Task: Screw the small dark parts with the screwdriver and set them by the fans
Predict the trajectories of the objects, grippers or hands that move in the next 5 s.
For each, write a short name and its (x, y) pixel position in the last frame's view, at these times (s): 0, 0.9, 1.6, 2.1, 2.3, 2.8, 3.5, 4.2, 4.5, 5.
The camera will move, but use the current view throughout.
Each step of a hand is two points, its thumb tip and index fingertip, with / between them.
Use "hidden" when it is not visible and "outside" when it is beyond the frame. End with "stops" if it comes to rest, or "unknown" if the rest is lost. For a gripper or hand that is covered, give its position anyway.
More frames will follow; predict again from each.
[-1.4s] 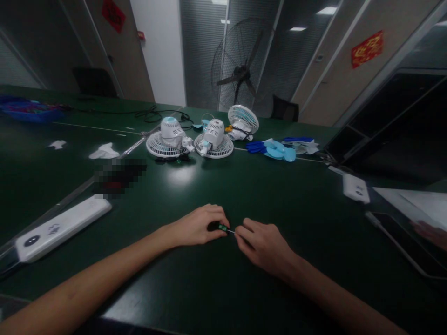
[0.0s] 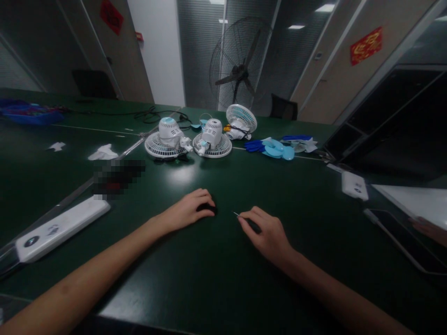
small black-handled screwdriver: (249, 222) (251, 224) (251, 224) (251, 223) (250, 223) (250, 224) (244, 233) (248, 231) (248, 232) (252, 226)
small dark plastic part: (210, 208) (164, 175) (166, 175) (167, 175) (167, 176) (175, 180) (214, 220) (216, 225) (212, 221) (206, 199)
left hand: (214, 214)/(216, 210) (161, 178)/(160, 175) (168, 175)/(167, 169) (167, 172)/(164, 166) (167, 173)/(165, 167) (180, 182)/(178, 180) (221, 230)/(223, 224) (218, 234)/(224, 226) (207, 224)/(214, 221) (201, 202)/(206, 200)
right hand: (243, 220)/(238, 219) (245, 222)/(239, 220) (244, 222)/(238, 221) (244, 223)/(239, 221) (244, 223)/(239, 221) (244, 223)/(239, 220) (240, 234)/(231, 226) (242, 230)/(234, 223) (242, 230)/(233, 223) (245, 224)/(235, 218)

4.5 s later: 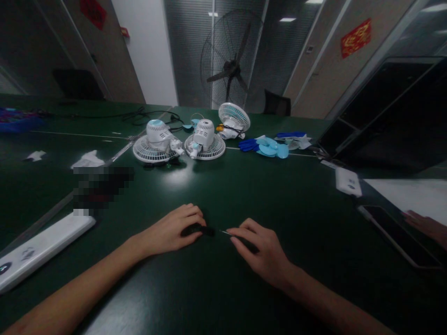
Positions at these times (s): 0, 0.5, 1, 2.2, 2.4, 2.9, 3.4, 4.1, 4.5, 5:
small black-handled screwdriver: (242, 241) (246, 235) (245, 235) (251, 228) (250, 229) (251, 229) (250, 229) (249, 229) (247, 236) (240, 235)
small dark plastic part: (205, 231) (198, 207) (198, 206) (156, 176) (156, 176) (157, 175) (157, 176) (166, 180) (212, 224) (214, 230)
left hand: (200, 235)/(207, 231) (193, 210)/(199, 208) (192, 206)/(199, 205) (151, 177)/(149, 173) (153, 174)/(149, 170) (153, 175)/(153, 169) (157, 175)/(155, 169) (170, 182)/(168, 178) (216, 231)/(220, 225) (222, 239)/(223, 235)
right hand: (236, 239)/(227, 231) (238, 233)/(229, 227) (239, 233)/(230, 227) (244, 228)/(235, 225) (243, 228)/(235, 225) (244, 228)/(235, 226) (242, 228)/(234, 226) (242, 228)/(234, 226) (240, 235)/(231, 230) (235, 237)/(227, 231)

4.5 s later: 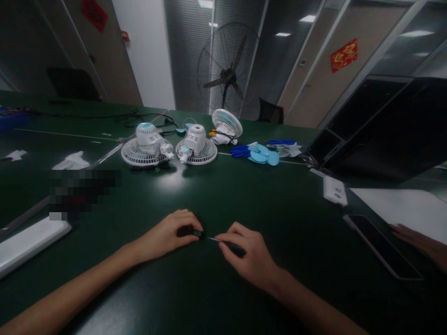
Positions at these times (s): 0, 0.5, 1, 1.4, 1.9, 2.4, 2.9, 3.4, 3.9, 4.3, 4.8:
small black-handled screwdriver: (229, 246) (223, 245) (233, 235) (235, 231) (235, 233) (235, 233) (236, 233) (236, 233) (235, 233) (235, 234) (227, 247)
small dark plastic part: (196, 233) (197, 239) (201, 242) (200, 232) (147, 187) (142, 186) (142, 186) (144, 186) (144, 185) (147, 188) (195, 237)
left hand: (199, 240)/(203, 233) (203, 249)/(206, 244) (200, 248)/(210, 216) (199, 236)/(207, 233) (154, 188)/(153, 182) (138, 179)/(142, 176) (137, 186)/(139, 184) (143, 185)/(141, 175) (143, 185)/(143, 176) (150, 191)/(152, 184) (199, 245)/(205, 239)
right hand: (222, 245)/(214, 239) (218, 246)/(210, 240) (226, 232)/(218, 228) (228, 228)/(221, 225) (229, 230)/(221, 227) (229, 231)/(221, 228) (229, 231)/(222, 228) (229, 230)/(221, 229) (229, 231)/(221, 228) (228, 232)/(221, 230) (220, 248)/(212, 243)

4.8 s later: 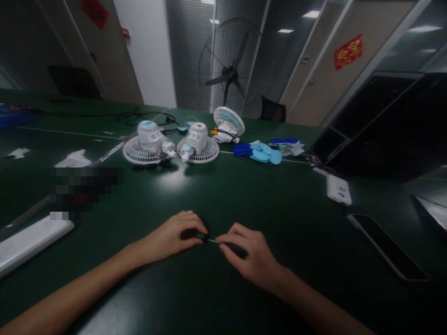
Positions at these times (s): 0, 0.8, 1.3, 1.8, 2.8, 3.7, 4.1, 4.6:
small dark plastic part: (198, 235) (201, 241) (164, 191) (149, 185) (149, 184) (151, 184) (183, 208) (200, 235)
left hand: (202, 243)/(208, 237) (203, 253)/(208, 241) (166, 194)/(167, 191) (146, 190)/(148, 182) (147, 184)/(144, 181) (151, 183)/(150, 184) (184, 211)/(185, 208) (205, 243)/(207, 237)

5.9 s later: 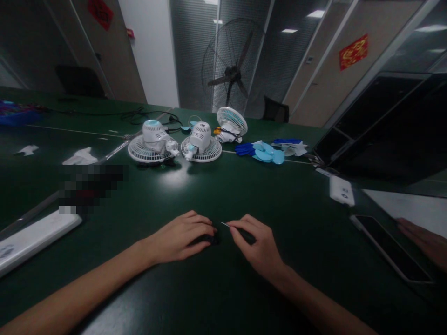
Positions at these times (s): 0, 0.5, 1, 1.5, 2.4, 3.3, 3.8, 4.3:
small dark plastic part: (211, 238) (158, 184) (158, 185) (160, 186) (161, 186) stops
left hand: (207, 245)/(218, 239) (161, 187)/(161, 181) (156, 182)/(158, 180) (155, 183)/(155, 183) (161, 185)/(160, 181) (165, 190)/(165, 188) stops

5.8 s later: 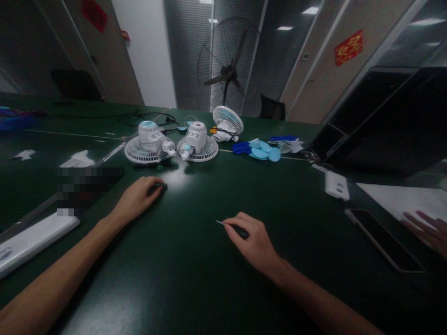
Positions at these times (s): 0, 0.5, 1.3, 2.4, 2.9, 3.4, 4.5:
small black-handled screwdriver: (234, 228) (234, 228) (230, 236) (223, 241) (224, 245) (238, 223) (236, 226)
small dark plastic part: (161, 187) (171, 194) (201, 230) (201, 233) (201, 233) (196, 263) (195, 251)
left hand: (162, 191)/(162, 185) (172, 198)/(175, 193) (204, 237)/(210, 233) (204, 241)/(208, 236) (204, 241)/(208, 236) (190, 280)/(203, 278) (191, 257)/(201, 250)
right hand: (229, 227)/(222, 226) (228, 227)/(221, 226) (224, 235)/(217, 233) (217, 243)/(211, 237) (217, 247)/(210, 241) (232, 222)/(226, 219) (229, 224)/(224, 222)

